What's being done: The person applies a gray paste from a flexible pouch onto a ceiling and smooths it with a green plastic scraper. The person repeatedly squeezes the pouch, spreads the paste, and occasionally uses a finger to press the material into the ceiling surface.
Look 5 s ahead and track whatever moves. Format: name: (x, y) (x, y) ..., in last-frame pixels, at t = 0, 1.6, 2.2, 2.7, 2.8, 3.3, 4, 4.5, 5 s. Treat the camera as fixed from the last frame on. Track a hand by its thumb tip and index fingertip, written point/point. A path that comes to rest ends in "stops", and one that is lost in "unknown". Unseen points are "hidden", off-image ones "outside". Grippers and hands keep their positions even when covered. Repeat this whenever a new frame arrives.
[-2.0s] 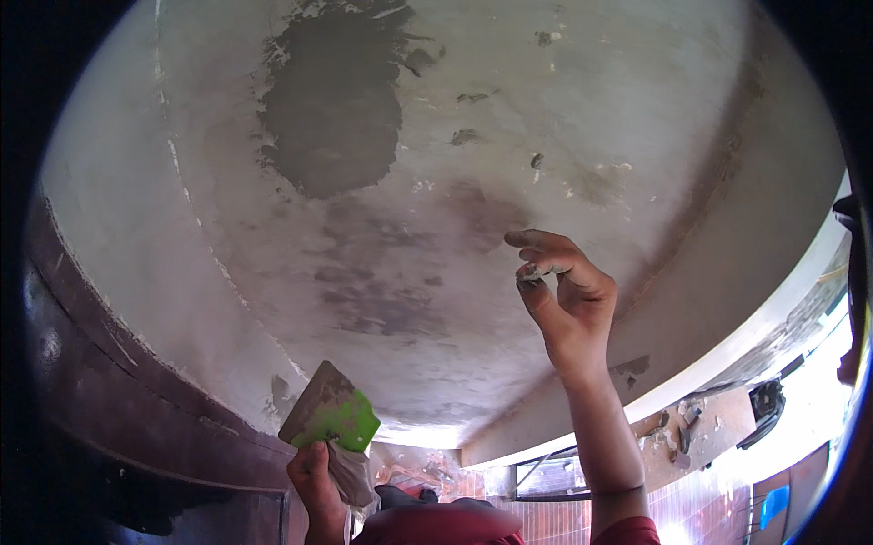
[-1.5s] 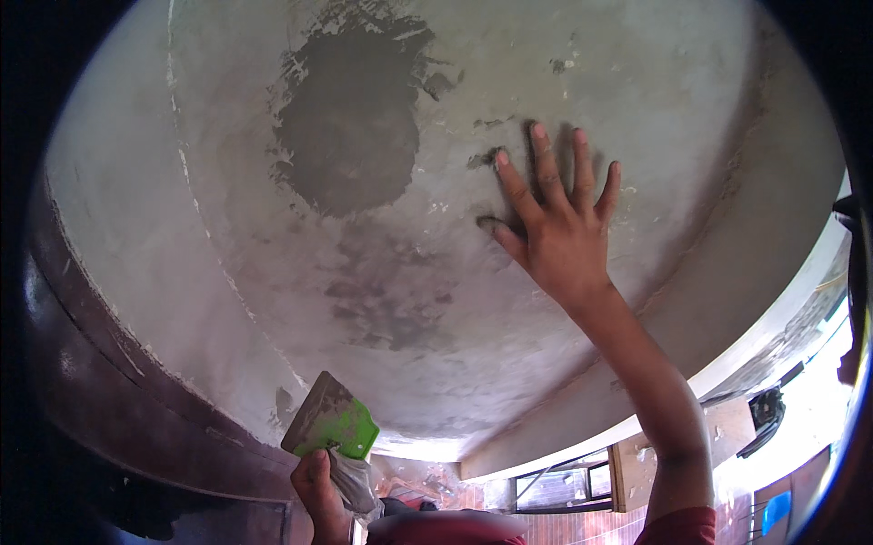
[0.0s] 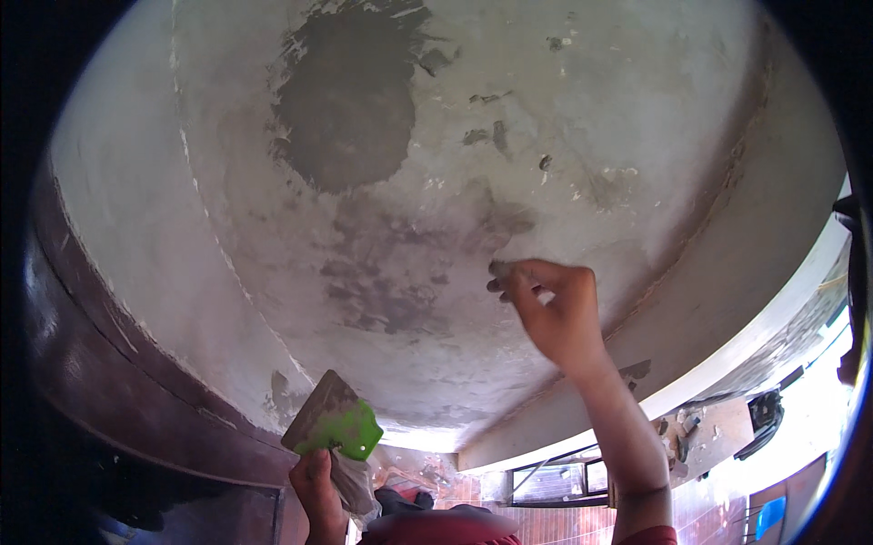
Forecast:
green plastic scraper: (331, 418) (354, 403) (343, 410) (320, 400) (315, 398) (289, 389) (346, 364) (430, 376) (474, 385)
pouch of gray paste: (352, 485) (367, 467) (361, 486) (336, 475) (332, 472) (299, 456) (315, 435) (340, 471) (384, 502)
left hand: (322, 453)/(322, 450) (337, 434)/(352, 446) (328, 454)/(341, 450) (306, 460)/(316, 458) (303, 458)/(312, 459) (282, 450)/(289, 445) (314, 422)/(309, 408) (334, 430)/(345, 433) (409, 531)/(412, 502)
right hand: (505, 280)/(498, 277) (495, 285)/(495, 213) (452, 398)/(447, 395) (387, 451)/(388, 435) (380, 444)/(381, 428) (362, 416)/(365, 402) (364, 402)/(360, 392) (448, 407)/(437, 394) (496, 416)/(483, 401)

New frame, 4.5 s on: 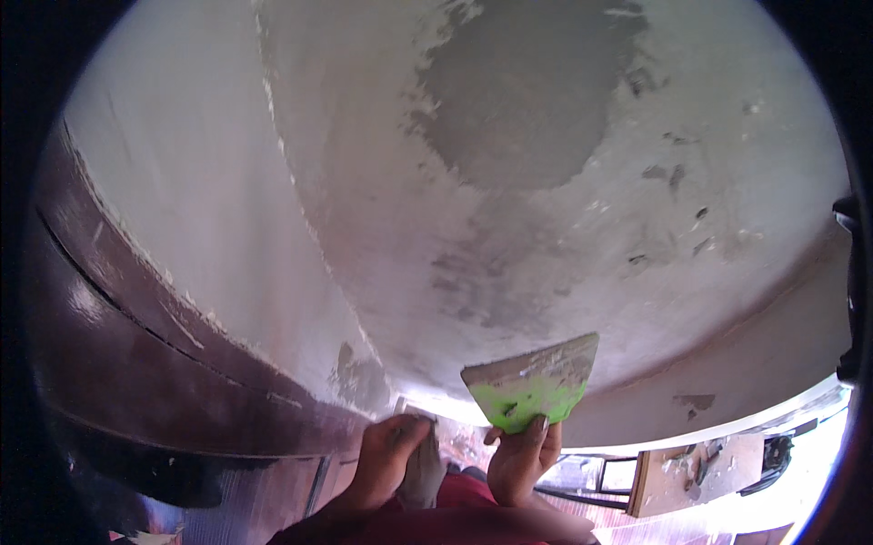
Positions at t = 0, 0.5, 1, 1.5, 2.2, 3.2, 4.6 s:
green plastic scraper: (532, 384) (566, 395) (545, 401) (493, 422) (474, 422) (554, 101) (557, 260)
pouch of gray paste: (420, 466) (458, 497) (446, 488) (403, 500) (375, 486) (397, 444) (393, 444)
left hand: (421, 425)/(429, 428) (478, 528)/(483, 498) (475, 506)/(466, 465) (435, 524)/(432, 500) (407, 492)/(399, 483) (406, 469)/(417, 453) (399, 451)/(406, 440)
right hand: (547, 419)/(534, 402) (582, 428)/(570, 410) (575, 427)/(568, 400) (525, 424)/(514, 408) (500, 421)/(496, 397) (581, 222)/(582, 114) (575, 346)/(611, 278)

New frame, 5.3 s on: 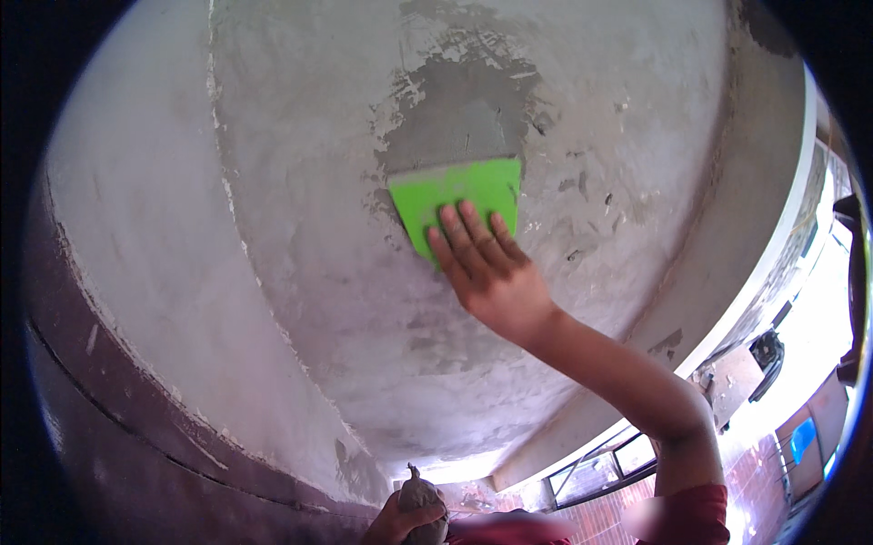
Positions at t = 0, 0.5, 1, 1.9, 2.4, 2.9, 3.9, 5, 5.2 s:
green plastic scraper: (456, 204) (482, 174) (477, 260) (498, 258) (463, 175) (472, 204) (443, 126) (591, 261) (595, 313)
pouch of gray paste: (421, 504) (420, 502) (411, 500) (419, 503) (416, 500) (420, 499) (414, 509) (407, 497) (394, 492)
left hand: (434, 511)/(435, 498) (429, 503)/(427, 491) (422, 502)/(422, 488) (433, 506)/(428, 492) (433, 507)/(429, 487) (435, 503)/(431, 491) (429, 506)/(425, 495) (425, 502)/(422, 492) (420, 496)/(417, 486)
right hand: (463, 265)/(439, 230) (499, 251)/(470, 213) (490, 326)/(461, 299) (510, 323)/(481, 291) (453, 238)/(430, 195) (471, 278)/(449, 230) (478, 187)/(438, 156) (622, 303)/(616, 263) (612, 353)/(625, 310)

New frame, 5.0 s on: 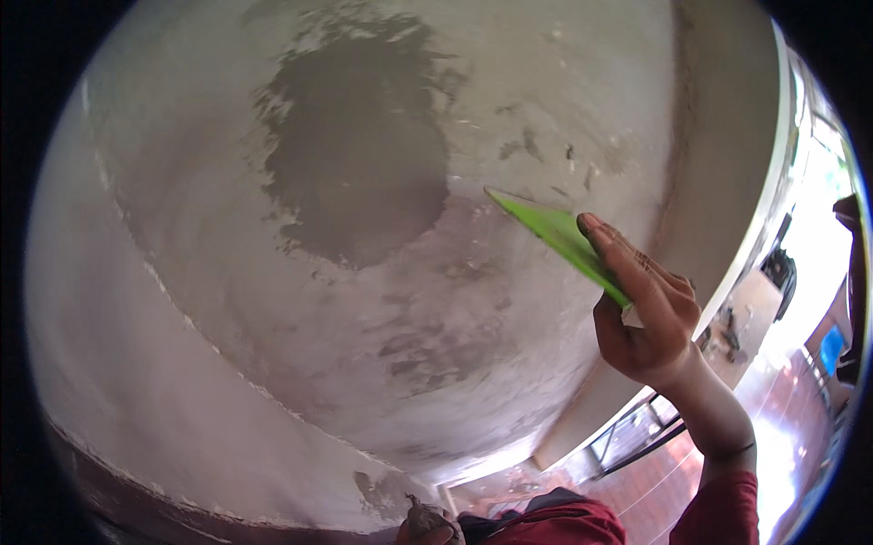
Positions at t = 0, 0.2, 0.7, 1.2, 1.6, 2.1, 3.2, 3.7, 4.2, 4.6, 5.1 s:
green plastic scraper: (562, 238) (585, 296) (539, 407) (434, 242) (380, 213) (459, 163) (538, 179) (582, 197) (529, 241) (602, 261) (583, 166)
pouch of gray paste: (430, 523) (415, 522) (433, 504) (456, 506) (476, 498) (461, 499) (441, 509) (454, 511) stops
left hand: (448, 525)/(445, 515) (442, 520)/(438, 510) (439, 498)/(436, 491) (455, 491)/(456, 481) (484, 483)/(481, 474) (470, 490)/(466, 483) (444, 497)/(443, 508) (460, 496)/(456, 518) (457, 490)/(458, 509) (468, 493)/(460, 519) (462, 494)/(454, 523)
right hand: (614, 281)/(594, 236) (615, 339)/(621, 284) (568, 415)/(556, 398) (489, 344)/(447, 291) (412, 286)/(373, 252) (503, 257)/(451, 198) (557, 236)/(513, 196) (626, 261)/(599, 219) (530, 301)/(504, 261) (627, 302)/(633, 263) (575, 232)/(565, 172)

